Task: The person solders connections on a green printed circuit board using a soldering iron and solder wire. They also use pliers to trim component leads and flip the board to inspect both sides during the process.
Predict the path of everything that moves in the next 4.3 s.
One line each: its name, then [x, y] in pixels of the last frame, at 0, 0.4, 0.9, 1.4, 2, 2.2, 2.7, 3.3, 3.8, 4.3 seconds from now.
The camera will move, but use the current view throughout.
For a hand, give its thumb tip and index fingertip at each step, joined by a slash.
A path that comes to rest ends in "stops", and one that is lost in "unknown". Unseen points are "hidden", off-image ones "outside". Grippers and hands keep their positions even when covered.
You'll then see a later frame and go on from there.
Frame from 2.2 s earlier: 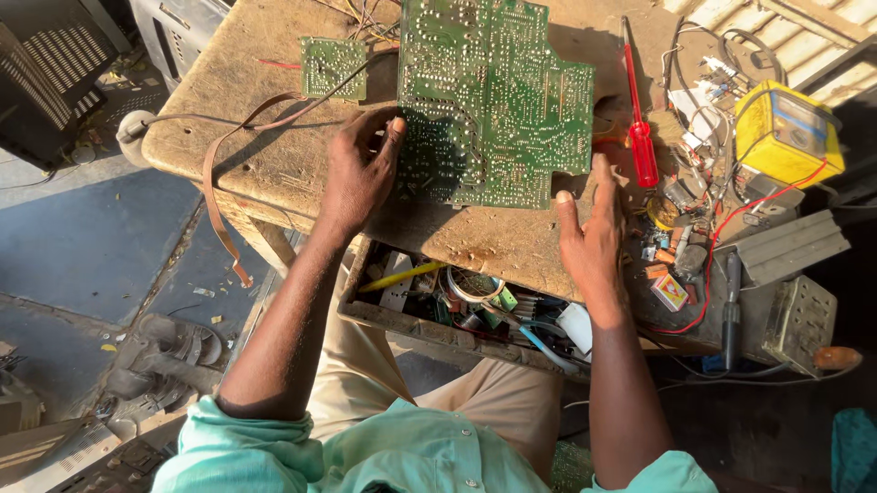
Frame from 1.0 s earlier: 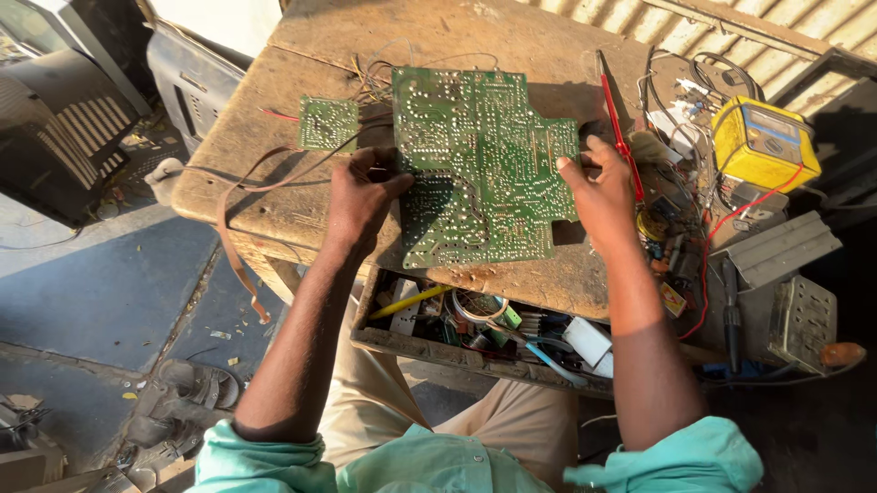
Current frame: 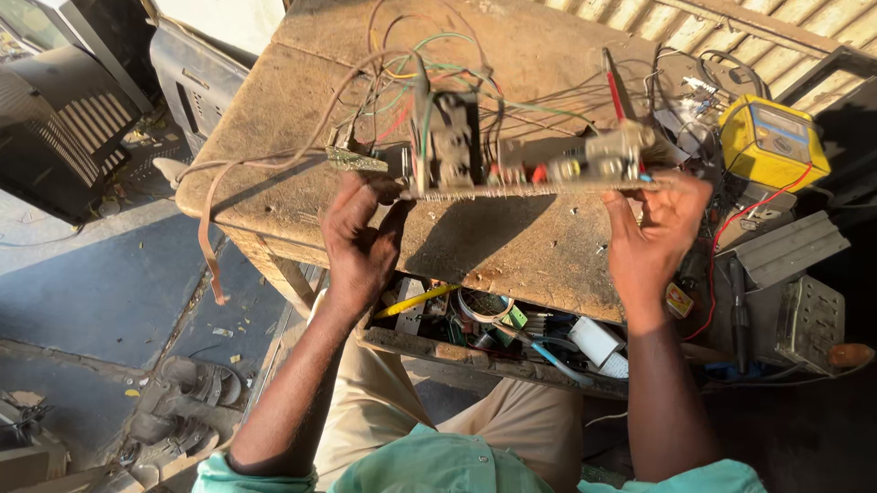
large green circuit board: [521, 171] [517, 256] [521, 267] [520, 266] [520, 262] [523, 255] [558, 230] [528, 163] [526, 192] [534, 195]
small square green circuit board: [356, 155] [373, 191] [370, 200] [374, 208] [374, 205] hidden hidden hidden [392, 164] [392, 164]
brown power cord with plug: [226, 170] [249, 207] [256, 205] [265, 210] [281, 204] [294, 208] hidden hidden [310, 215] [310, 215]
left hand: [400, 210]/[400, 197] [414, 268]/[420, 256] [418, 298]/[428, 268] [425, 306]/[442, 259] [458, 227]/[451, 181] [448, 206]/[467, 177] [451, 241]/[504, 198] [438, 191]/[466, 148] [443, 151]/[481, 157] [468, 135]/[502, 151]
right hand: [609, 191]/[655, 182] [641, 255]/[648, 241] [597, 271]/[632, 262] [597, 268]/[624, 266] [616, 271]/[624, 271] [612, 271]/[635, 269] [631, 224]/[674, 202] [637, 134]/[663, 75] [616, 183]/[639, 148] [622, 181]/[648, 147]

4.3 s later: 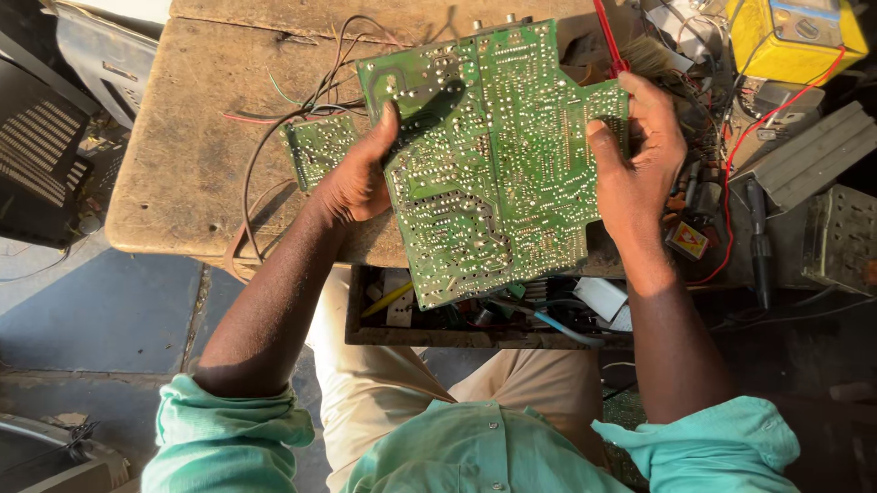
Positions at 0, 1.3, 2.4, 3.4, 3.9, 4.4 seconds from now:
soldering iron with black handle: [759, 244] [762, 259] [684, 217] [624, 224] [597, 247] [585, 252]
left hand: [389, 108]/[445, 108] [387, 105]/[437, 94] [403, 119]/[452, 115] [411, 125]/[461, 133] [418, 131]/[464, 139] [433, 149]/[462, 145]
right hand: [594, 124]/[621, 76] [750, 302]/[767, 304] [719, 221]/[717, 213] [635, 236]/[649, 225] [616, 273]/[598, 244] [601, 283]/[587, 252]

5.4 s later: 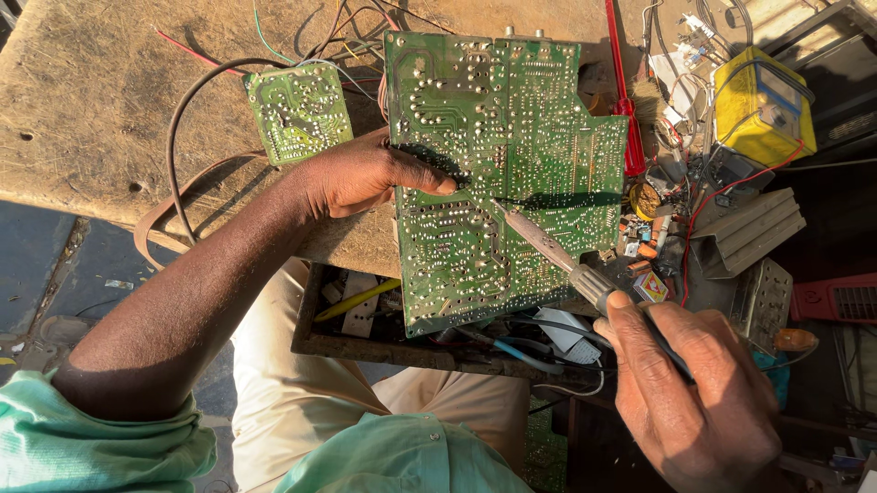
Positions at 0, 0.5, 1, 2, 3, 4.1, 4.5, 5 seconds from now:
soldering iron with black handle: [589, 283] [588, 278] [601, 272] [613, 256] [618, 250] [596, 267] [592, 268] [602, 265]
left hand: [442, 189]/[463, 161] [444, 194]/[459, 178] [443, 193]/[460, 169] [450, 197]/[468, 155] [448, 199]/[467, 152] [446, 217]/[466, 153] [447, 219]/[466, 153] [446, 217]/[465, 163]
right hand: [606, 321]/[620, 295] [608, 321]/[620, 288] [622, 306]/[637, 278] [638, 283]/[660, 259] [655, 270]/[670, 246] [620, 305]/[630, 270] [617, 312]/[620, 272] [626, 302]/[641, 269]

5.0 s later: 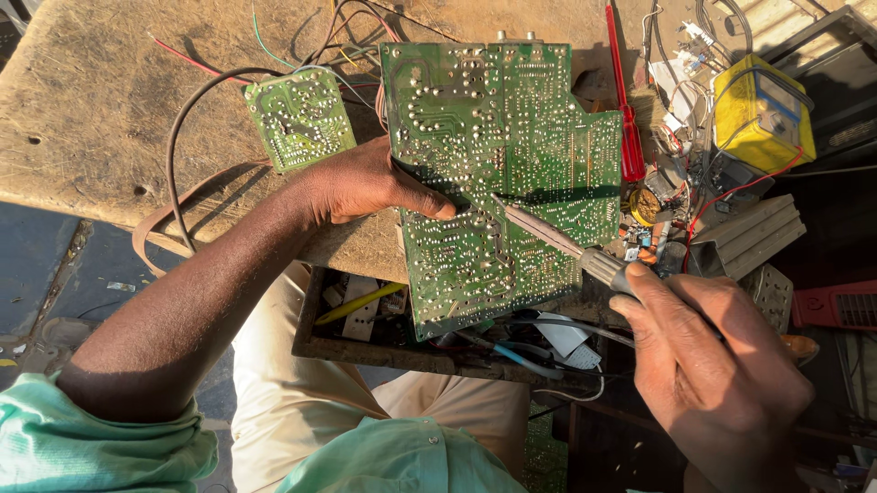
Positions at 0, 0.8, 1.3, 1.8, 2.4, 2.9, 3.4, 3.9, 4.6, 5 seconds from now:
large green circuit board: [497, 186] [498, 184] [497, 183] [491, 182] [485, 165] [483, 178] [496, 179] [520, 166] [513, 156] [532, 158]
soldering iron with black handle: [602, 267] [612, 272] [605, 280] [592, 285] [810, 365] [724, 296] [715, 299] stops
left hand: [446, 218]/[466, 165] [452, 219]/[465, 177] [447, 217]/[464, 168] [438, 216]/[465, 155] [396, 179]/[428, 191] [406, 199]/[418, 174] [434, 187]/[453, 152] [440, 142]/[461, 125] [383, 68]/[443, 105] [345, 156]/[354, 149]
right hand: [626, 303]/[641, 271] [636, 302]/[661, 277] [627, 320]/[627, 292] [609, 321]/[620, 300] [843, 405]/[842, 392] [724, 320]/[740, 319] [514, 341]/[564, 308] [475, 304]/[504, 256] [470, 275]/[502, 232] [459, 282]/[490, 235]

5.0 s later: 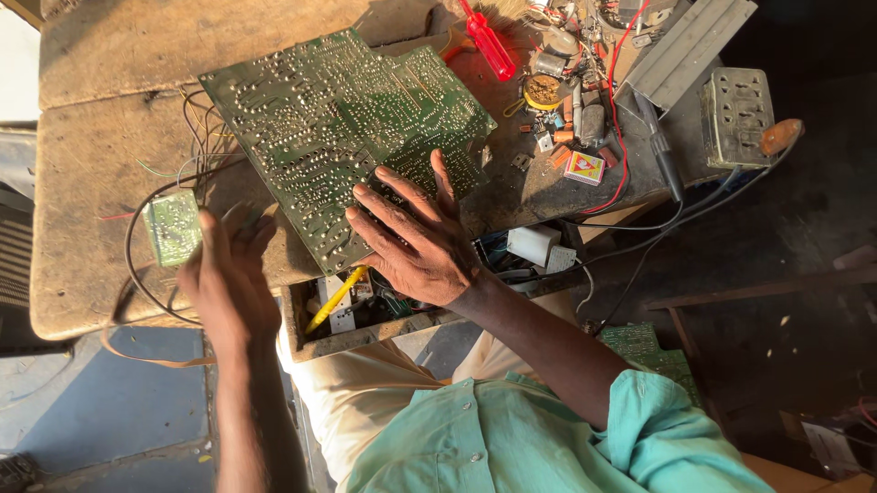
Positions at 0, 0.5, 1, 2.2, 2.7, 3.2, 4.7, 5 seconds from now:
large green circuit board: [349, 137] [341, 153] [340, 177] [340, 177] [325, 186] [328, 179] [297, 61] [298, 19]
small pale blue cylindrical capacitor: hidden [346, 278] [413, 288] [534, 136] [504, 176] hidden hidden hidden
left hand: [202, 219]/[234, 206] [360, 290]/[355, 268] [427, 299]/[416, 275] [294, 302]/[274, 280] [265, 266]/[270, 246] [265, 244]/[256, 217] [252, 210]/[277, 201] [259, 186]/[286, 188]
right hand: [363, 267]/[351, 217] [367, 283]/[355, 253] [448, 293]/[445, 261] [552, 145]/[560, 124] [421, 272]/[405, 244] [444, 236]/[421, 212] [403, 34]/[415, 36] outside

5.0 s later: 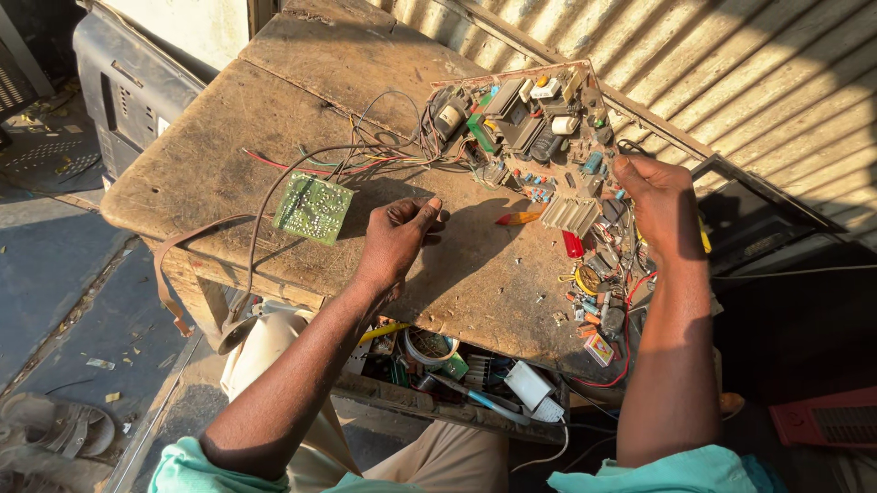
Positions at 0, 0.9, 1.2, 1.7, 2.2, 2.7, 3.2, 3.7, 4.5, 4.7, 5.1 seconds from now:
large green circuit board: [528, 134] [491, 192] [489, 210] [493, 212] [482, 209] [488, 238] [501, 242] [489, 241] [504, 239] stops
soldering iron with black handle: [660, 353] [660, 353] [660, 353] [660, 353] [660, 353] [660, 353] [660, 353] [660, 353] [677, 362] [705, 386] [712, 349]
left hand: [435, 202]/[443, 214] [428, 145]/[444, 171] [437, 177]/[442, 190] [430, 186]/[441, 196] [426, 194]/[437, 194] [421, 221]/[429, 227] [429, 244]/[436, 235] [418, 248]/[420, 243] [434, 241]/[439, 240] [423, 243]/[430, 241] [429, 245]/[442, 239]
right hand: [617, 162]/[607, 158] [571, 252]/[572, 237] [555, 285]/[549, 256] [557, 293]/[558, 269] [558, 286]/[559, 262] [535, 331]/[533, 303] [537, 334]/[540, 310] [607, 352]/[618, 342] [688, 401]/[698, 406] [727, 417]/[731, 428] [736, 375]/[727, 366]

